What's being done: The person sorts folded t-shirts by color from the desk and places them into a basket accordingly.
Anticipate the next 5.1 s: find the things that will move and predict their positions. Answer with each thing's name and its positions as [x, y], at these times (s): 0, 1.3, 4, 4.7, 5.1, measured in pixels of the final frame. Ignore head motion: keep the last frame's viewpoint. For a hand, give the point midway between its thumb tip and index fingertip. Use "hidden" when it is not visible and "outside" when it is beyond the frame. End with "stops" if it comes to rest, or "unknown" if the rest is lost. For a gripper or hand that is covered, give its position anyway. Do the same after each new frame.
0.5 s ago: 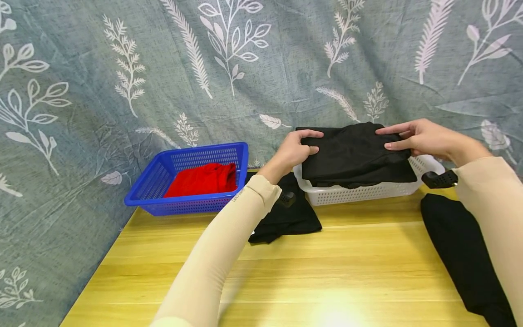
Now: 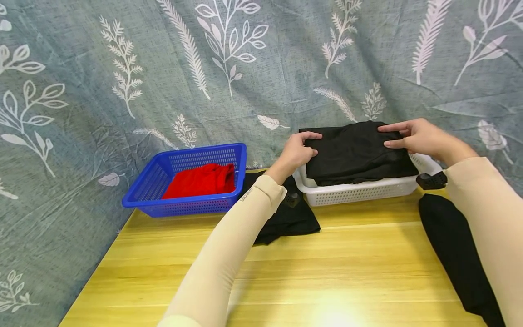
folded black t-shirt: [358, 153] [350, 170] stops
folded black t-shirt: [463, 256] [463, 256] [482, 266] [451, 271] [420, 277]
left hand: [323, 145] [333, 166] [415, 284] [395, 279] [367, 271]
right hand: [383, 137] [411, 146] [461, 233] [436, 239] [423, 245]

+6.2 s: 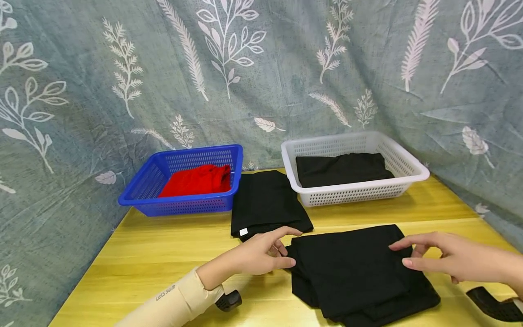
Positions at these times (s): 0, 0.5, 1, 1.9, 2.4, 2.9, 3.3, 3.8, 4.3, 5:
folded black t-shirt: [361, 274] [359, 273] [355, 272] [345, 268] [347, 260] [343, 233] [343, 205] [343, 181] [345, 163] [342, 155]
left hand: [305, 246] [309, 261] [311, 267] [309, 267] [308, 258] [306, 230] [309, 204] [311, 176] [316, 159] [317, 150]
right hand: [399, 251] [394, 249] [382, 257] [373, 260] [376, 252] [377, 226] [377, 199] [374, 175] [373, 158] [367, 148]

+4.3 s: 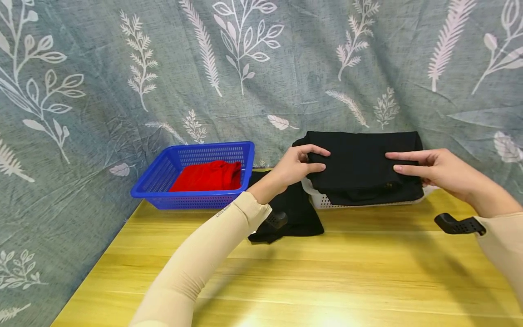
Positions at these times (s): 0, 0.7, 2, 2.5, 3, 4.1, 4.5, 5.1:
folded black t-shirt: [362, 166] [359, 157] [355, 170] stops
folded black t-shirt with white tag: [288, 209] [288, 209] [288, 209] [288, 209] [288, 209] [288, 209] [275, 214] [278, 236]
left hand: [331, 161] [332, 151] [322, 154] [306, 155] [288, 166] [286, 187] [286, 191] [289, 212]
right hand: [393, 162] [386, 150] [385, 149] [372, 154] [351, 170] [307, 229] [305, 236] [322, 250]

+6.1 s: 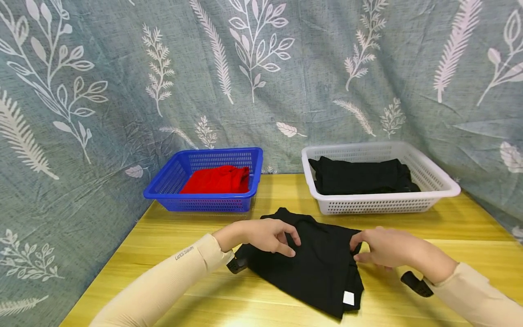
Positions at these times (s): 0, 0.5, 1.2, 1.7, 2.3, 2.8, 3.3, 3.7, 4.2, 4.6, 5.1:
folded black t-shirt with white tag: [307, 260] [308, 264] [306, 265] [308, 268] [309, 271] [309, 263] [315, 242] [330, 219] [348, 198] [360, 182] [372, 168]
left hand: [301, 248] [296, 255] [266, 246] [276, 253] [283, 258] [281, 249] [284, 227] [297, 206] [313, 187] [324, 172] [336, 161]
right hand: [355, 253] [353, 237] [356, 243] [342, 249] [333, 254] [339, 246] [350, 227] [364, 206] [379, 186] [388, 168] [394, 152]

